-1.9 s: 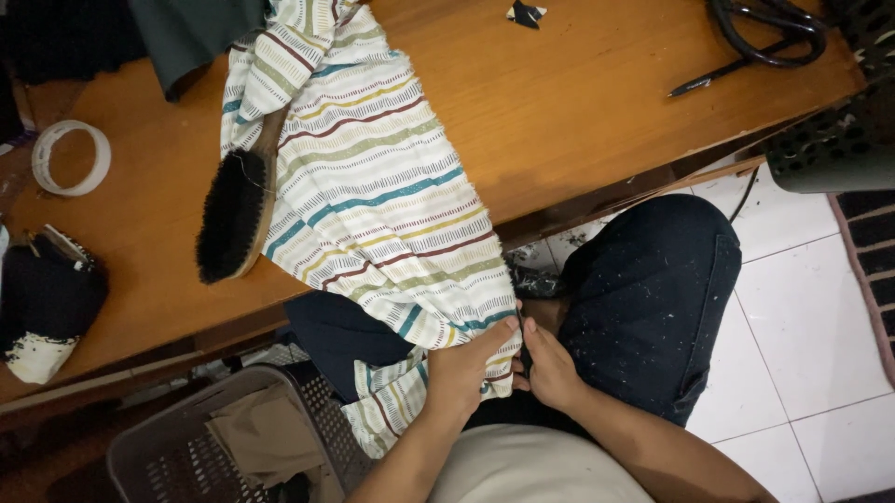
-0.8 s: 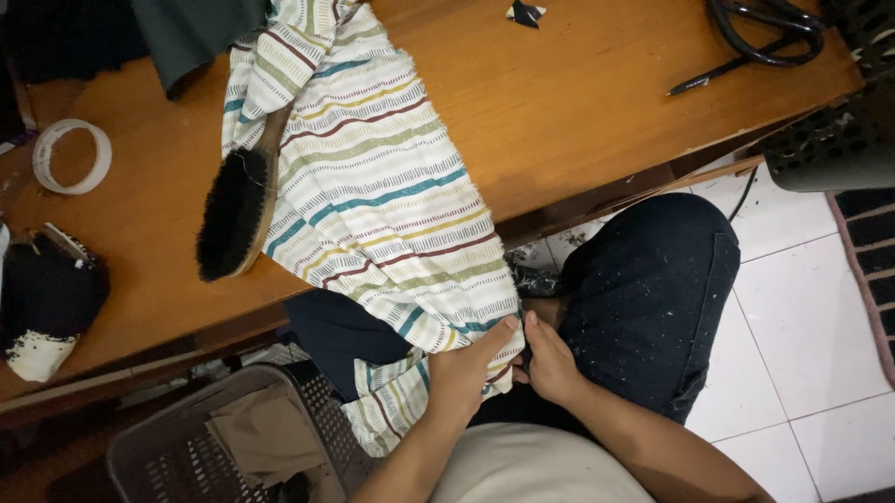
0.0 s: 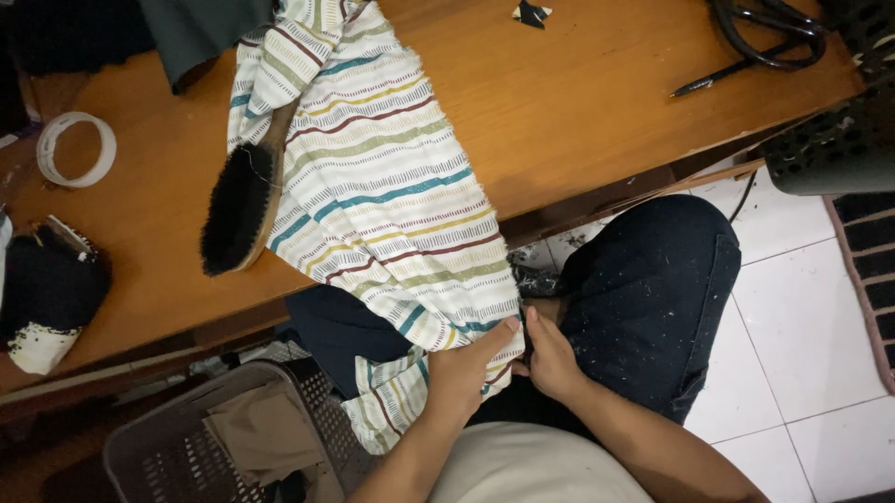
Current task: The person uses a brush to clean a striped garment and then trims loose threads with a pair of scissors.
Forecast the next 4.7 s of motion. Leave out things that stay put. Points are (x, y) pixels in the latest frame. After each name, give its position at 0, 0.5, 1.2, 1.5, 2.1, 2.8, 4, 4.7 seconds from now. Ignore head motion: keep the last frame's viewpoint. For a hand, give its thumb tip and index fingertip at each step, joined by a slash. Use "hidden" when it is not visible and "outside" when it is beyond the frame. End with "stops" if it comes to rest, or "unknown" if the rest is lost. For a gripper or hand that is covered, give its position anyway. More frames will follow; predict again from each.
small black thread snips: (526, 330) (522, 313) (523, 319) (518, 305) (516, 304) (518, 307) (514, 299) (512, 284)
left hand: (512, 321)/(483, 280) (513, 323)/(491, 290) (511, 325)/(489, 293) (510, 324)/(491, 294) (509, 326)/(487, 292) (511, 327)/(490, 294) (519, 326)/(493, 299) (508, 331)/(483, 291)
right hand: (532, 308)/(516, 343) (529, 304)/(496, 333) (531, 302)/(510, 316) (524, 294)/(501, 311) (524, 296)/(497, 314) (524, 293)/(502, 304) (524, 280)/(498, 308) (514, 271)/(491, 298)

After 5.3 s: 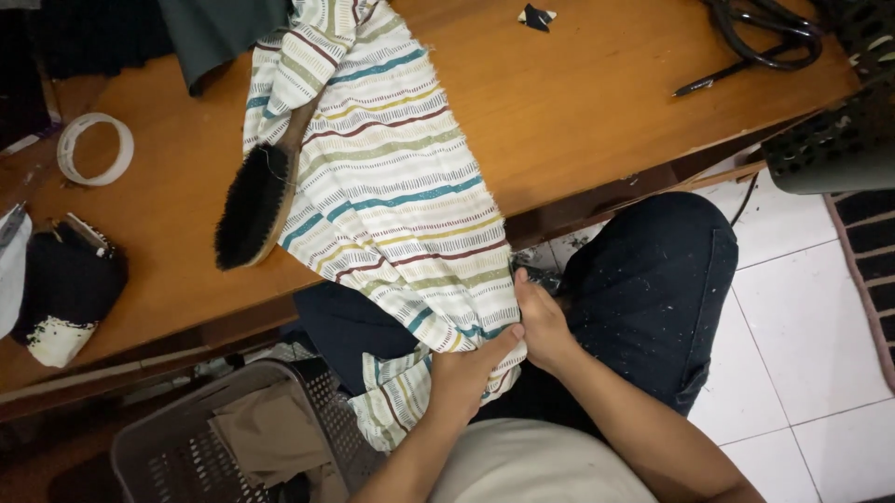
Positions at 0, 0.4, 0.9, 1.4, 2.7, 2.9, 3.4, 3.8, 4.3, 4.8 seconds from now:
small black thread snips: (515, 277) (518, 288) (516, 273) (514, 269) (510, 260) (515, 273) (511, 258) (513, 266) (511, 257) (508, 251)
left hand: (518, 330)/(488, 288) (517, 328)/(498, 300) (516, 334)/(483, 290) (518, 334)/(482, 286) (500, 328)/(476, 289) (501, 330)/(477, 290) stops
right hand: (519, 271)/(491, 291) (523, 274)/(493, 286) (521, 264)/(497, 282) (520, 262)/(481, 282) (514, 257)/(473, 277) (518, 255)/(486, 275) (514, 255)/(480, 286) (516, 260)/(484, 287) (515, 257)/(480, 286) (510, 253)/(478, 285)

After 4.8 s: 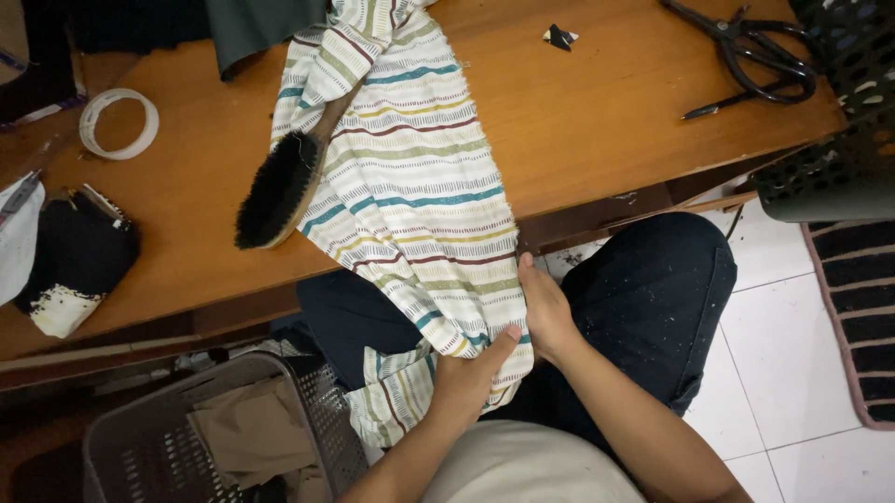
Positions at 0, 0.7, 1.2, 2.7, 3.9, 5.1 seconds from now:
striped garment: (417, 210) (414, 211) (413, 216) (417, 217) (401, 168) (414, 179)
small black thread snips: (522, 251) (523, 257) (520, 247) (519, 252) (540, 320) (533, 313)
left hand: (513, 329)/(489, 292) (512, 330)/(486, 290) (510, 333)/(487, 294) (514, 339)/(489, 297) (492, 279)/(487, 260) (513, 294)/(504, 259)
right hand: (525, 253)/(490, 283) (528, 253)/(495, 269) (525, 244)/(485, 268) (523, 242)/(489, 265) (510, 321)/(519, 332) (541, 290)/(508, 302)

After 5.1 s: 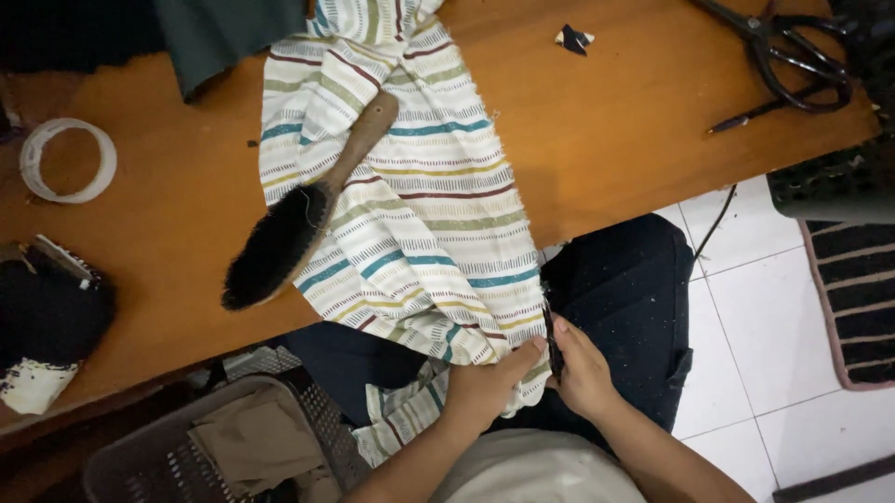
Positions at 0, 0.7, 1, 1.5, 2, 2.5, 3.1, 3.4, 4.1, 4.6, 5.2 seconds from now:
small black thread snips: (552, 342) (551, 330) (550, 329) (553, 338) (555, 350) (549, 322) (547, 308) (546, 305) stops
right hand: (560, 319)/(524, 330) (557, 316)/(515, 306) (556, 318)/(514, 313) (556, 324)/(527, 316) (552, 346)/(537, 331) (555, 309)/(516, 310) (551, 305)/(510, 301) (553, 304)/(510, 297) (549, 302)/(510, 305) (549, 303)/(505, 303) (546, 300)/(513, 307)

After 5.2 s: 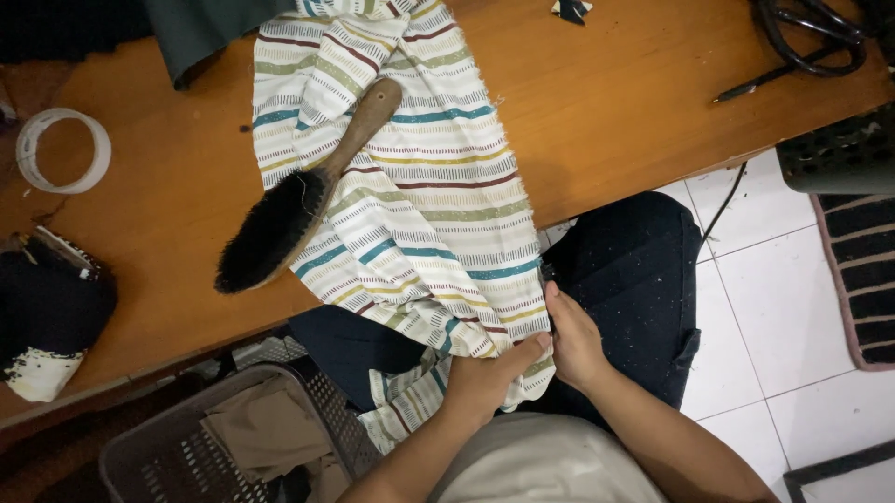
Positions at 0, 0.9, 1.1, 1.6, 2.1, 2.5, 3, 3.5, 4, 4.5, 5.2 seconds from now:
small black thread snips: (545, 286) (547, 282) (544, 282) (543, 275) (542, 264) (542, 262) (541, 251) (545, 265) (540, 246) (539, 245) (546, 299)
left hand: (543, 337)/(527, 290) (545, 339)/(526, 291) (543, 339)/(524, 291) (544, 341)/(525, 293) (544, 340)/(523, 289) (545, 342)/(529, 295) (547, 342)/(527, 293) (547, 343)/(531, 298) (547, 349)/(524, 291) (547, 354)/(526, 293) (475, 342)/(479, 321)
right hand: (549, 286)/(516, 293) (554, 279)/(519, 286) (550, 277)/(521, 290) (548, 263)/(518, 278) (548, 265)/(509, 276) (548, 260)/(519, 288) (546, 251)/(502, 262) (550, 257)/(515, 274) (545, 247)/(520, 290) (544, 250)/(499, 260) (519, 311)/(510, 293)

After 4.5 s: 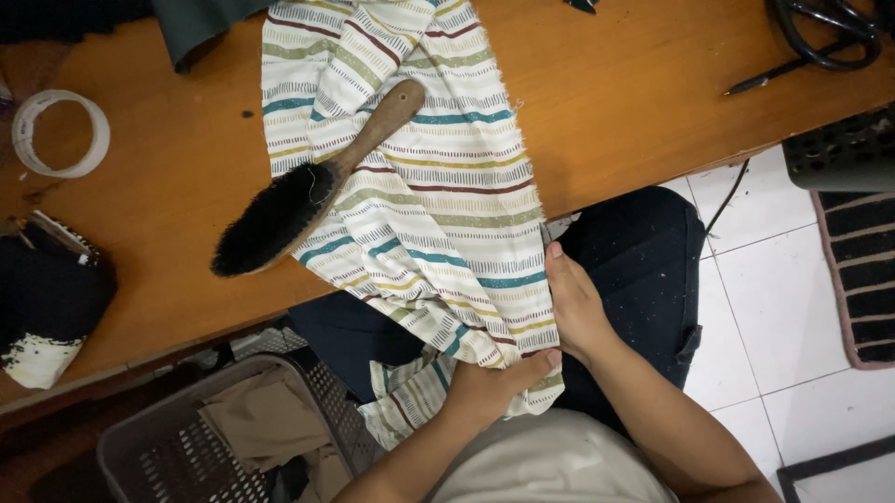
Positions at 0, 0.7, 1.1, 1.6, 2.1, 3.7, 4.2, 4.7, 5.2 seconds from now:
striped garment: (429, 217) (422, 210) (416, 206) (417, 171) (426, 161) (420, 89) (442, 113) (451, 133) (441, 93)
small black thread snips: (547, 242) (551, 296) (578, 303) (556, 314) (573, 362) outside (711, 112) (682, 243) (301, 280)
wooden brush with black bristles: (310, 189) (310, 189) (310, 189) (310, 189) (310, 189) (310, 189) (310, 189) (310, 189) (262, 276)
left hand: (554, 351)/(533, 290) (480, 339)/(484, 317) (221, 383)/(282, 310) (442, 326)/(433, 295) (514, 299)/(496, 260) unknown
right hand: (552, 247)/(505, 256) (524, 307)/(515, 289) (548, 311)/(541, 305) (527, 319)/(519, 312) (539, 371)/(546, 353) outside (676, 101)/(667, 146) (657, 214)/(664, 234) (318, 293)/(318, 253)

